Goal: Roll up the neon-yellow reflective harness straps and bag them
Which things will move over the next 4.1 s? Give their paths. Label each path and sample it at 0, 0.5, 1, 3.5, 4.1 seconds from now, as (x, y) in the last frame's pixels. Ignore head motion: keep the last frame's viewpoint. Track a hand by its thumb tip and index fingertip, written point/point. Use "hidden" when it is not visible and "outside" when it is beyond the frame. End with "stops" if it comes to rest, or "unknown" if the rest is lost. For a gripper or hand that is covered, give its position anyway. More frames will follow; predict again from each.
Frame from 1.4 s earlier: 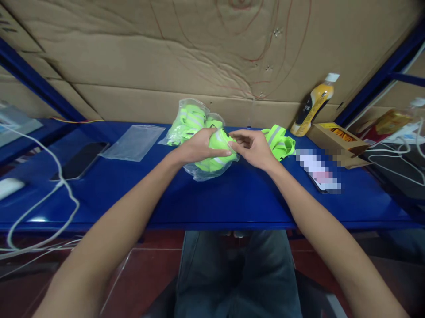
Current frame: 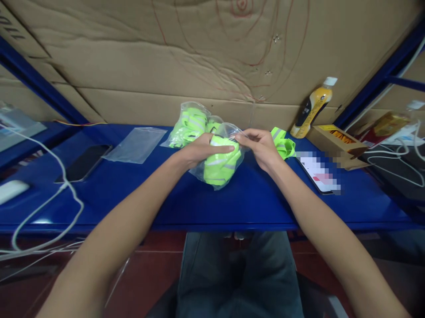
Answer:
neon-yellow reflective harness: (221, 160) (217, 138) (228, 130) (239, 131) hidden
clear plastic bag: (220, 157) (216, 137) (229, 126) hidden hidden
neon-yellow reflective harness: (282, 144) (282, 144) (282, 144) (268, 73) (246, 100)
left hand: (239, 148)/(234, 146) (213, 105)/(214, 115) (173, 119)/(153, 128) unknown
right hand: (232, 138)/(235, 139) (214, 144)/(222, 138) (228, 128)/(235, 137) (269, 51)/(286, 58) (259, 76)/(270, 72)

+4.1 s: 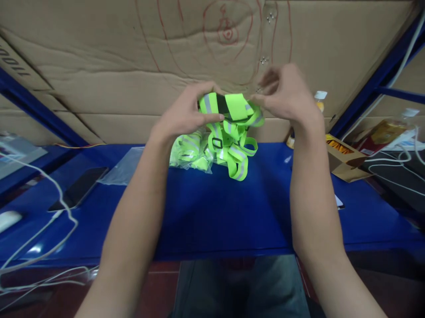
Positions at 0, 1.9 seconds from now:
neon-yellow reflective harness: (230, 128) (245, 150)
left hand: (231, 117)/(223, 106) (235, 123)/(234, 114)
right hand: (247, 98)/(257, 94) (232, 123)/(240, 117)

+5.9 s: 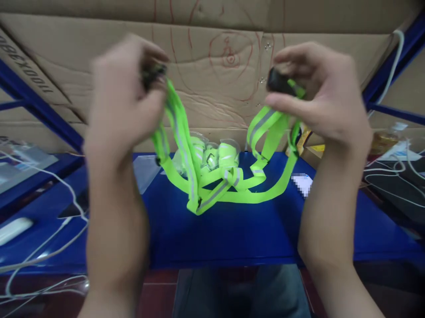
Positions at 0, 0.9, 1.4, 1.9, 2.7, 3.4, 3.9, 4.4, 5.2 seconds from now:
neon-yellow reflective harness: (222, 172) (229, 166) (227, 158) (224, 158) (226, 157) (223, 150) (220, 145) (218, 145) (219, 148)
left hand: (175, 99)/(187, 83) (227, 129)/(236, 77) (228, 118)/(222, 99) (230, 121)/(221, 114) (224, 111)/(215, 122) (225, 122)/(218, 108) (232, 112)/(217, 104) (210, 109)/(205, 110) (218, 129)/(209, 128)
right hand: (262, 106)/(267, 71) (226, 134)/(225, 116) (219, 135)/(213, 83) unknown

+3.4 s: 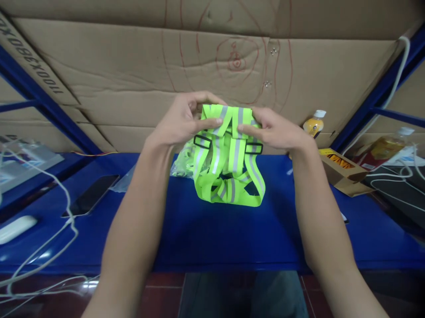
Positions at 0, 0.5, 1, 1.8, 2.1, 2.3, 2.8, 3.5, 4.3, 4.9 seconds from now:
neon-yellow reflective harness: (228, 152) (225, 147) (222, 146) (224, 150) (222, 152) (221, 154) (221, 149) (229, 143) (227, 134) (221, 127)
left hand: (231, 124)/(224, 110) (238, 114)/(223, 107) (217, 111)/(211, 112) (224, 131)/(215, 130) (221, 110)/(212, 128) (230, 110)/(221, 124) (231, 113)/(218, 114) (242, 136)/(228, 103) unknown
right hand: (230, 131)/(236, 128) (224, 117)/(228, 121) (222, 123)/(215, 112) (223, 138)/(241, 137) (224, 136)/(230, 138) (220, 132)/(213, 130) (221, 139)/(213, 104) (230, 137)/(231, 133) (230, 128)/(236, 123) (229, 121)/(226, 98)

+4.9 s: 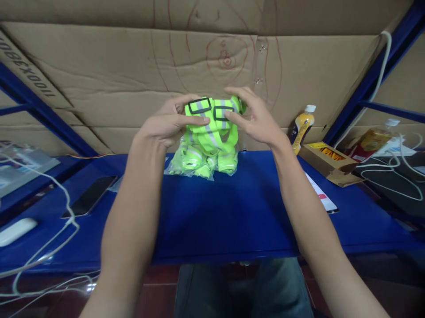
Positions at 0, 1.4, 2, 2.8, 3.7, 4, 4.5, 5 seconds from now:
neon-yellow reflective harness: (212, 124) (213, 138) (210, 122) (220, 153) (222, 170) (226, 173) (221, 177) (226, 182)
left hand: (214, 123)/(209, 106) (221, 135)/(216, 123) (210, 115)/(205, 114) (223, 153)/(219, 150) (227, 180)/(222, 161) (229, 181)/(227, 158) (225, 153)/(220, 168) (228, 180)/(223, 183)
right hand: (220, 117)/(217, 95) (210, 140)/(220, 132) (208, 126)/(207, 110) (219, 165)/(222, 148) (225, 161)/(219, 157) (227, 159)/(227, 163) (219, 162)/(225, 169) (215, 162)/(216, 174)

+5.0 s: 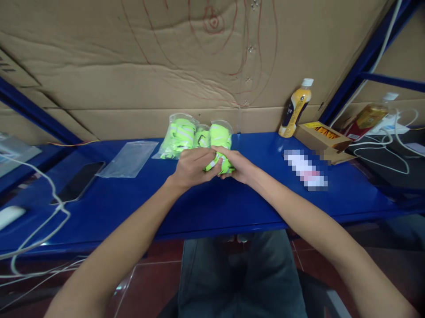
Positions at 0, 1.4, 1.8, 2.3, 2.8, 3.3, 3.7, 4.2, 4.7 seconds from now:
neon-yellow reflective harness: (219, 163) (217, 159) (222, 162) (218, 159) (226, 167) (227, 158) (225, 159) (240, 139) (243, 151)
clear plastic bag: (128, 159) (128, 159) (128, 159) (128, 159) (128, 159) (128, 159) (130, 158) (186, 137) (201, 165)
left hand: (221, 160)/(216, 164) (223, 147)/(211, 158) (227, 150)/(219, 159) (223, 150)/(215, 152) (221, 154)/(226, 144) (156, 121)/(151, 126) (167, 148)/(133, 140) (201, 152)/(176, 97) (224, 183)/(221, 126)
right hand: (206, 141)/(209, 156) (241, 155)/(236, 148) (254, 200)/(250, 177) (210, 172)/(220, 157) (215, 175)/(216, 158) (223, 158)/(228, 145) (222, 161)/(227, 146) (243, 138)/(241, 127) (242, 152)/(240, 139)

